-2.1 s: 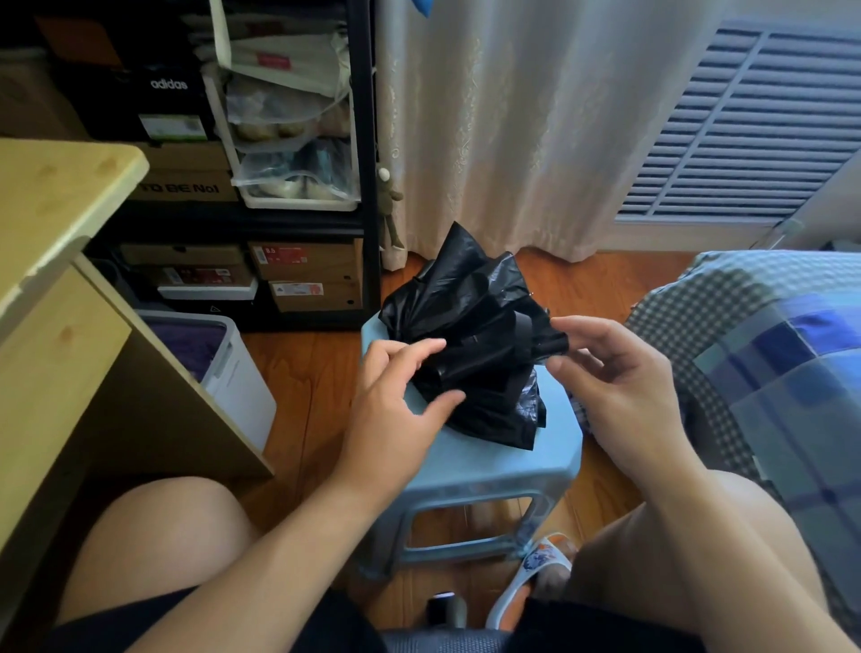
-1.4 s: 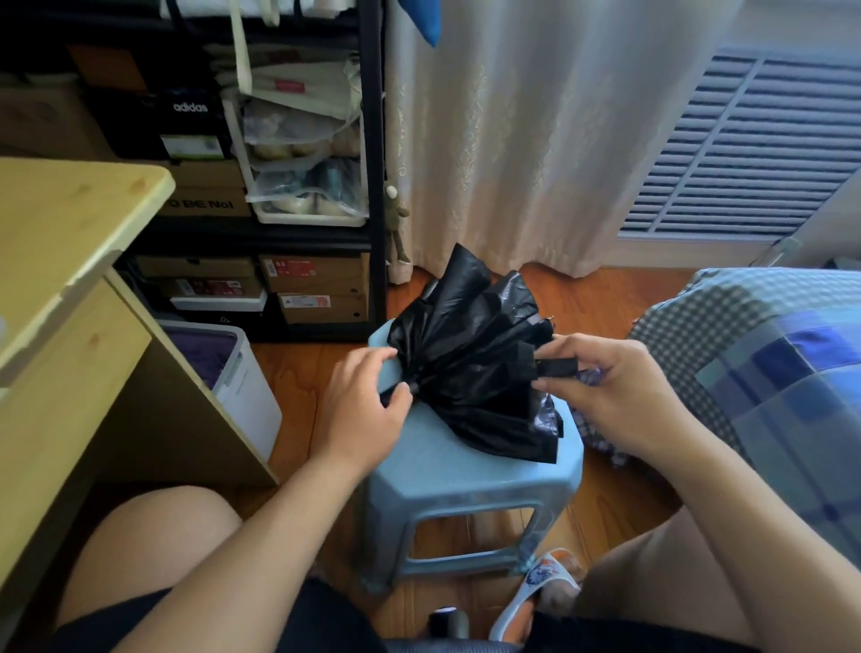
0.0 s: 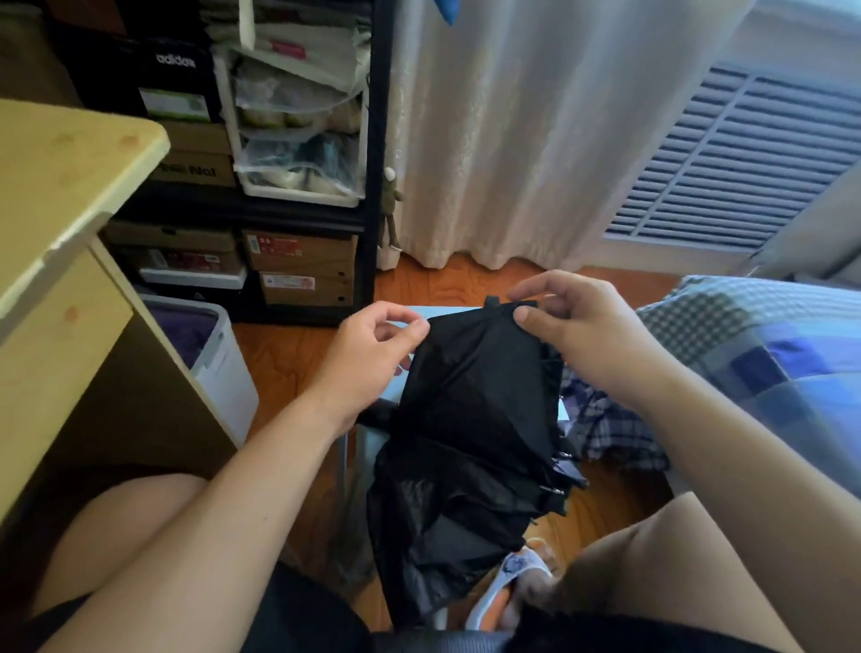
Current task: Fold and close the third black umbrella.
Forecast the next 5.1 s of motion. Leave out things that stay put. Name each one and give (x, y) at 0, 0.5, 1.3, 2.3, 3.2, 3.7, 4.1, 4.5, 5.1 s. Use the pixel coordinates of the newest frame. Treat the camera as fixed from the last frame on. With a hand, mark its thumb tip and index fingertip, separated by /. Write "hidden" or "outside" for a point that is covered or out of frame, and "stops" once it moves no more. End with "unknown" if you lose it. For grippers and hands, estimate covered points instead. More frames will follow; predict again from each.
black folding umbrella: (471, 444) (475, 442) (475, 449) (478, 450) (488, 444) stops
left hand: (421, 324)/(424, 324) (425, 375)/(411, 370) (423, 347)/(431, 322) (459, 443)/(462, 384) (455, 435)/(447, 377) stops
right hand: (516, 309)/(510, 300) (514, 306)/(509, 299) (528, 333)/(524, 324) (509, 346)/(510, 343) (565, 450)/(575, 450) (569, 442)/(598, 457) (560, 441)/(593, 464) (568, 432)/(582, 437) (573, 428)/(568, 433)

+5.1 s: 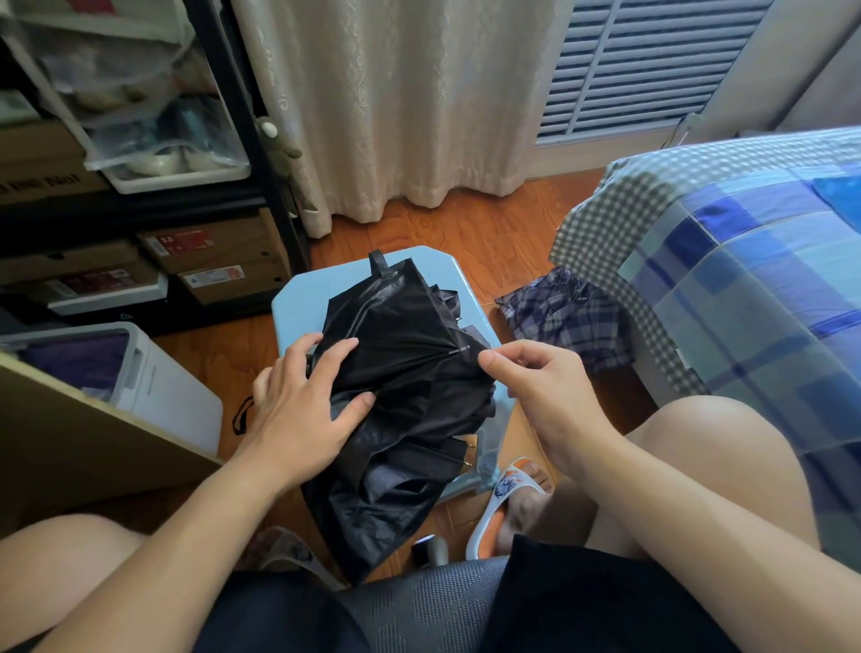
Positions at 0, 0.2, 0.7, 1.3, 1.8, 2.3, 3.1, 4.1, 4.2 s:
black folding umbrella: (401, 394) (402, 395) (397, 385) (414, 365) (404, 363) (373, 369) (355, 383) stops
left hand: (367, 388)/(351, 337) (367, 389)/(351, 338) (342, 357)/(339, 326) (307, 386)/(300, 352) (306, 389)/(303, 358) (286, 387)/(288, 358) (293, 355)/(288, 323) (305, 348)/(300, 339) (292, 342)/(289, 336)
right hand: (483, 353)/(479, 360) (479, 346)/(475, 356) (473, 313)/(471, 322) (505, 301)/(507, 331) (401, 446)/(417, 364) (394, 284)/(389, 262) (413, 282)/(411, 273) (381, 318)/(367, 285) (388, 289)/(383, 287)

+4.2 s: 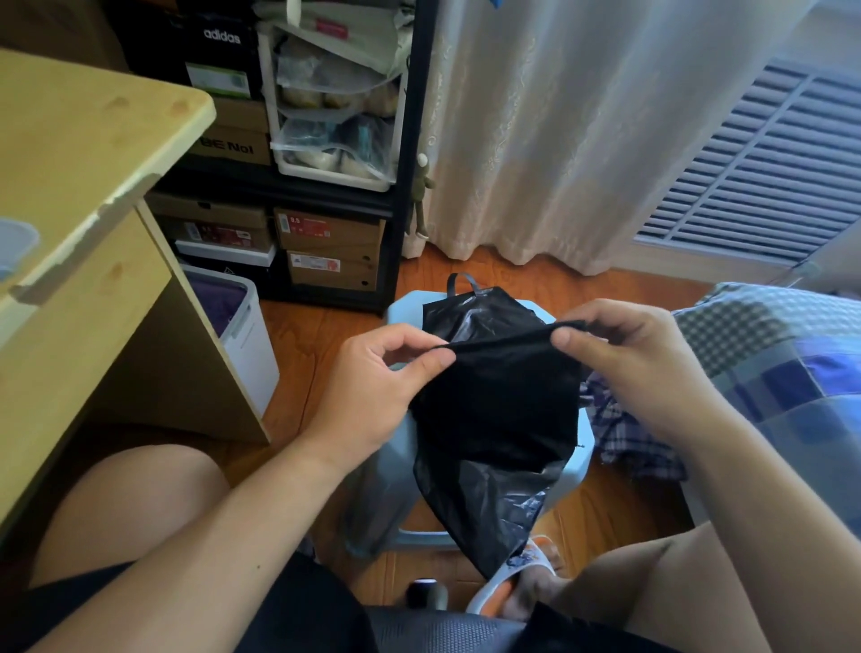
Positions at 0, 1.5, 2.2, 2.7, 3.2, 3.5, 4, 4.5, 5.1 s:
left hand: (446, 355)/(448, 349) (399, 394)/(403, 371) (394, 371)/(398, 370) (435, 344)/(428, 336) (424, 328)/(422, 334) (422, 327)/(423, 332) (424, 333)/(426, 335) (437, 330)/(435, 327) (433, 308)/(429, 284)
right hand: (551, 339)/(548, 336) (580, 402)/(581, 401) (572, 408)/(572, 408) (576, 402)/(581, 388) (587, 390)/(593, 377) (595, 386)/(598, 360) (594, 382)/(604, 375) (587, 378)/(593, 361) (587, 355)/(583, 366)

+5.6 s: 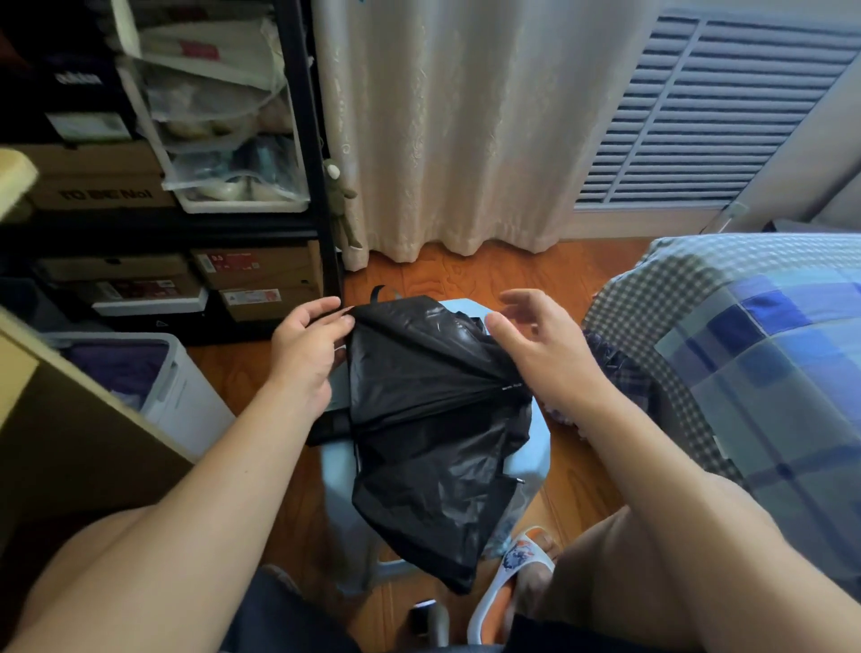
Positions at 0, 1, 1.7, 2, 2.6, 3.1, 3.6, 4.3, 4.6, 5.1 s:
black folding umbrella: (433, 417) (421, 409) (437, 412) (433, 409) (420, 368) (411, 379) (418, 376) (413, 379) (406, 383) (406, 387)
left hand: (351, 320)/(342, 300) (333, 312)/(333, 323) (354, 355)/(348, 346) (348, 406)/(365, 366) (348, 398)/(330, 356) (374, 424)/(358, 402) (379, 418)/(375, 398) (379, 392)/(363, 354) (356, 383)/(346, 355) (358, 382)/(343, 343)
right hand: (488, 312)/(496, 299) (410, 268)/(412, 271) (412, 303)/(426, 300) (434, 271)/(437, 258) (475, 442)/(479, 377) (456, 364)/(453, 354) (473, 315)/(471, 305) (466, 305)/(461, 296) (446, 296)/(437, 288) (462, 301)/(452, 293)

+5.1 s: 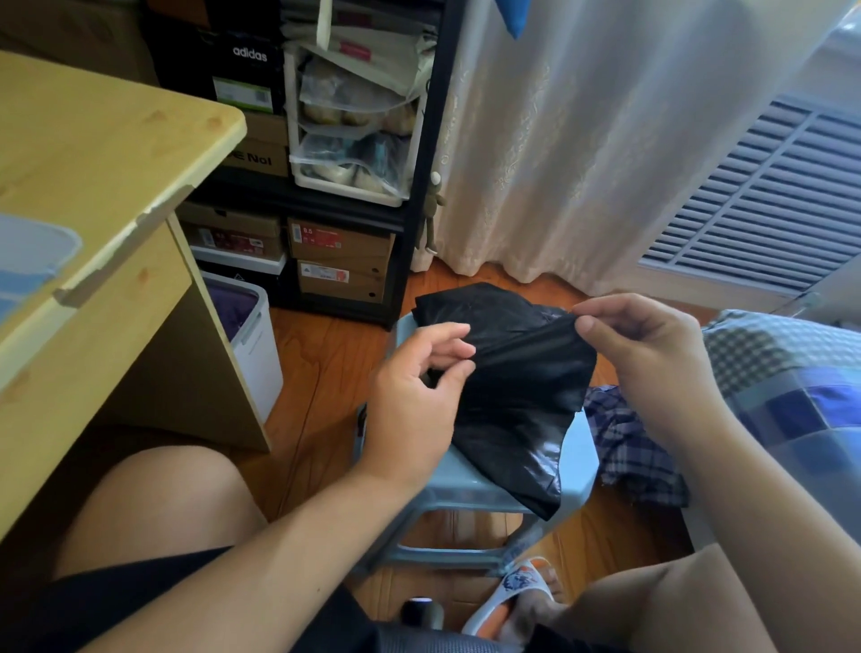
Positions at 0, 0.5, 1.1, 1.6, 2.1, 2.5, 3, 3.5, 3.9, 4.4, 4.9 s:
black folding umbrella: (511, 381) (510, 384) (506, 380) (502, 377) (496, 394) (479, 420) (483, 422) (485, 419) stops
left hand: (467, 366)/(468, 329) (460, 361)/(463, 344) (437, 305)/(440, 300) (453, 364)/(453, 346) (437, 384)/(447, 354) (418, 406)/(430, 344) (433, 360)/(427, 358) (423, 362)/(427, 365) (422, 358)/(425, 361) (426, 357)/(430, 359) (430, 347)/(428, 351)
right hand: (579, 319)/(574, 311) (537, 381)/(532, 295) (525, 283)/(519, 278) (496, 301)/(508, 302) (614, 408)/(598, 403) (593, 439)/(585, 434) (564, 437)/(569, 436) (582, 415)/(590, 426) (564, 417)/(583, 402) (581, 407)/(596, 387) (574, 387)/(575, 397)

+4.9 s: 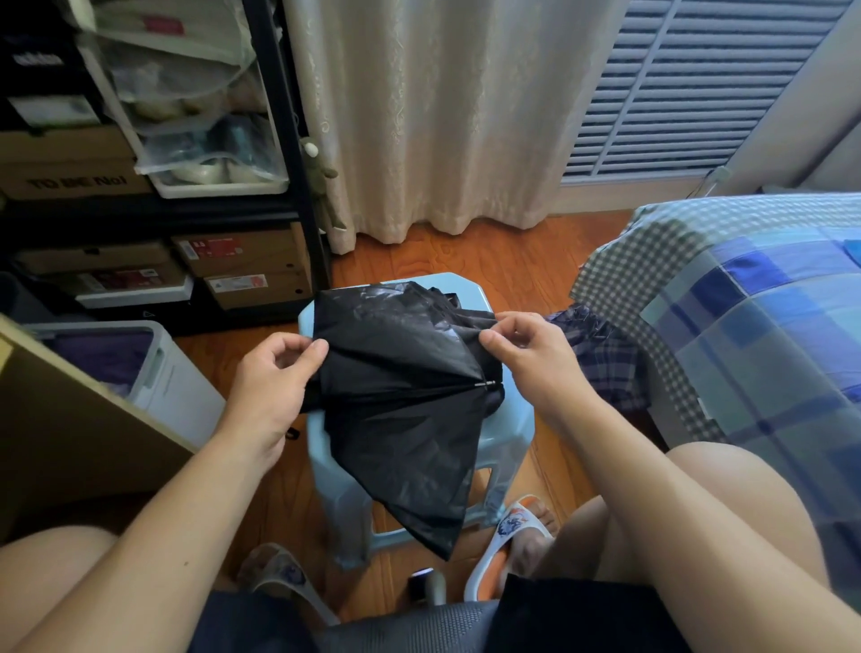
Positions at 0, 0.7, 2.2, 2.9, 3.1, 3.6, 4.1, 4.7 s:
black folding umbrella: (404, 392) (409, 392) (411, 385) (412, 387) (415, 390) (415, 385) (414, 385) (425, 371)
left hand: (320, 338)/(320, 342) (315, 385)/(320, 371) (317, 386)/(321, 370) (317, 388)/(321, 370) (318, 387)/(321, 370) (314, 377)/(318, 375) (329, 404)/(318, 376) (329, 391)/(312, 381)
right hand: (482, 334)/(486, 344) (498, 350)/(496, 360) (501, 338)/(502, 323) (505, 332)/(496, 326) (510, 317)/(501, 321) (538, 311)/(532, 315) (471, 462)/(483, 461) (457, 403)/(451, 341)

